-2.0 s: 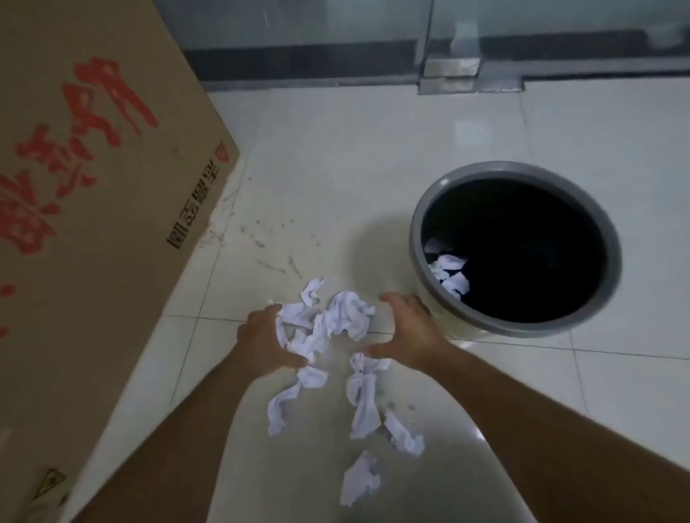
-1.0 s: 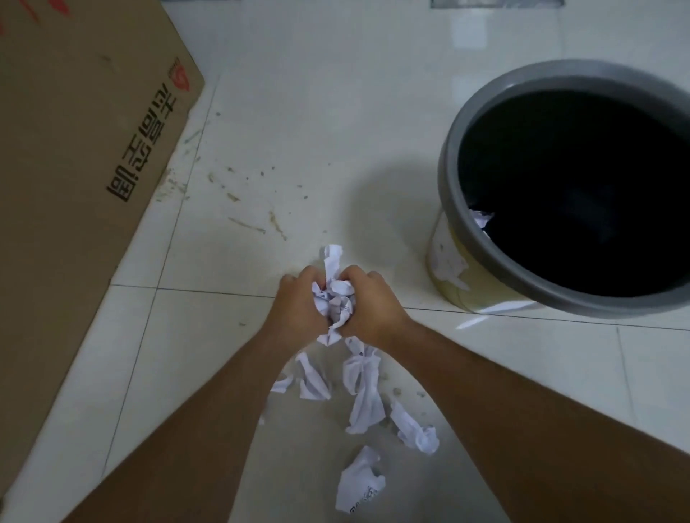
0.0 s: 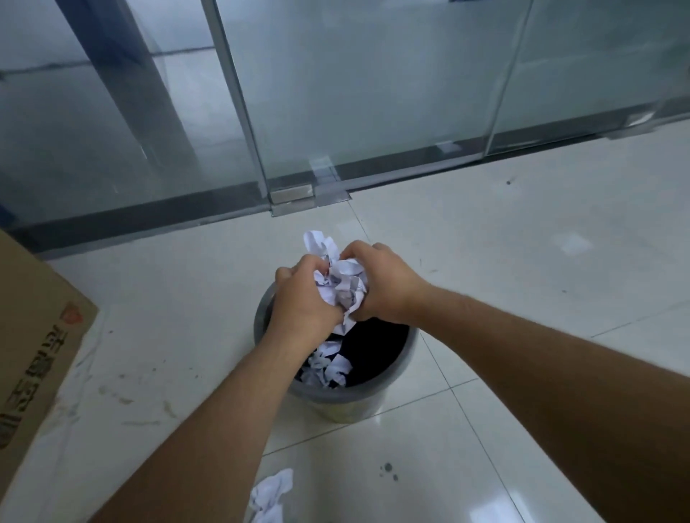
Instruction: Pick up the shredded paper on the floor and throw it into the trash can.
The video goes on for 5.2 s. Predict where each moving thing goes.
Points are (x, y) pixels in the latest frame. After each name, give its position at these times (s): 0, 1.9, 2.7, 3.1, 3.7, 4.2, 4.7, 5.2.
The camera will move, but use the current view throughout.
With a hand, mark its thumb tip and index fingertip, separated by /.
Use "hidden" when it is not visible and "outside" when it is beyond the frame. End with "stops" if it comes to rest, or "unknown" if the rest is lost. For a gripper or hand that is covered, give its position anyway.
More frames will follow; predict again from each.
large bunch of crumpled white paper: (340, 281) (339, 345) hidden hidden hidden hidden hidden hidden
small bunch of white paper strips: (270, 497) outside (239, 313) (329, 299) (337, 339) hidden hidden hidden
white paper scrap with black print: outside outside outside outside outside outside outside (267, 289)
left hand: (343, 297)/(330, 270) outside/(275, 491) (249, 316)/(231, 302) (334, 313)/(325, 280) (321, 362)/(311, 287) outside outside (270, 306)/(266, 290)
right hand: (348, 309)/(345, 267) outside/(274, 492) (243, 314)/(243, 297) (326, 297)/(335, 289) (354, 349)/(345, 273) outside/(260, 496) outside (261, 345)/(265, 267)

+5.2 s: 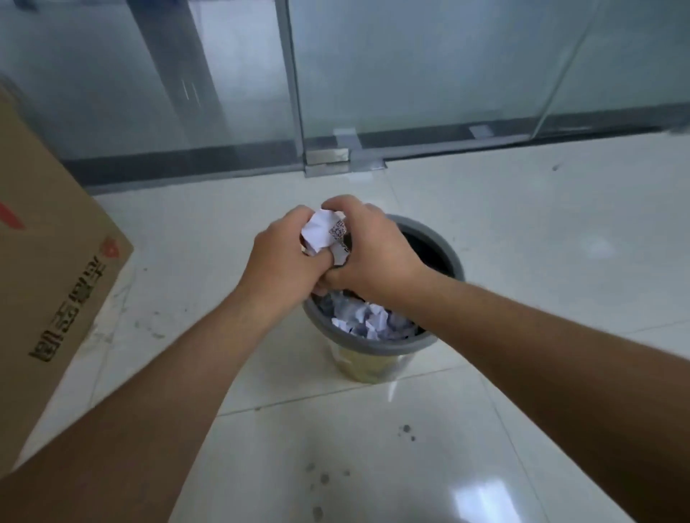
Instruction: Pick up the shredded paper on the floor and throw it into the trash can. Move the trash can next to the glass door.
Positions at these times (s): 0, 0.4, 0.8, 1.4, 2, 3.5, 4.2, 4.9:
white paper scrap with black print: (326, 234) (378, 226) hidden hidden hidden hidden hidden hidden
yellow trash can with gray rim: (381, 297) (381, 297) (381, 297) (381, 292) (349, 121) hidden hidden hidden
left hand: (327, 251)/(324, 234) (369, 242)/(370, 231) (352, 253)/(334, 220) (318, 276)/(305, 253) (200, 100)/(186, 72) unknown
right hand: (317, 287)/(325, 212) (365, 269)/(373, 203) (429, 263)/(443, 195) (450, 283)/(449, 253) (510, 105)/(482, 75) unknown

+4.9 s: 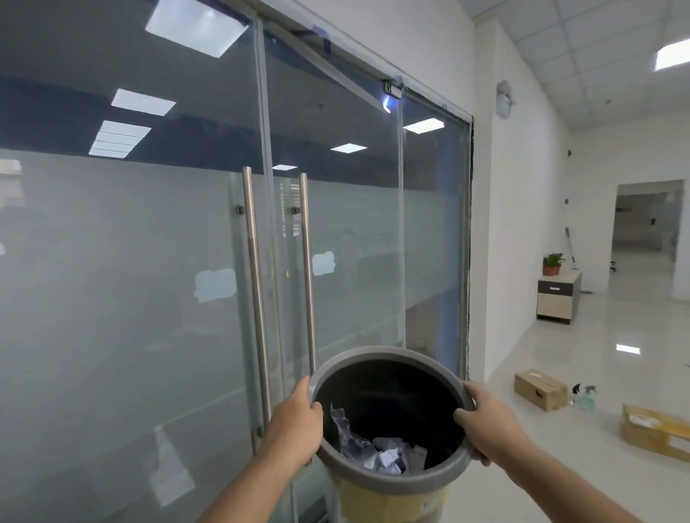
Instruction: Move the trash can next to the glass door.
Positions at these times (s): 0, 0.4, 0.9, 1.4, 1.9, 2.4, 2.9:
yellow trash can with gray rim: (390, 431) (403, 378) (432, 347) (421, 355) (408, 508) outside outside
left hand: (316, 397)/(310, 369) (348, 354)/(344, 336) (388, 331)/(379, 316) (381, 340)/(373, 326) (371, 503)/(362, 483) outside outside
right hand: (464, 419)/(451, 396) (459, 374)/(451, 360) (478, 342)/(470, 332) (463, 350)/(456, 339) (447, 510)/(446, 495) outside outside

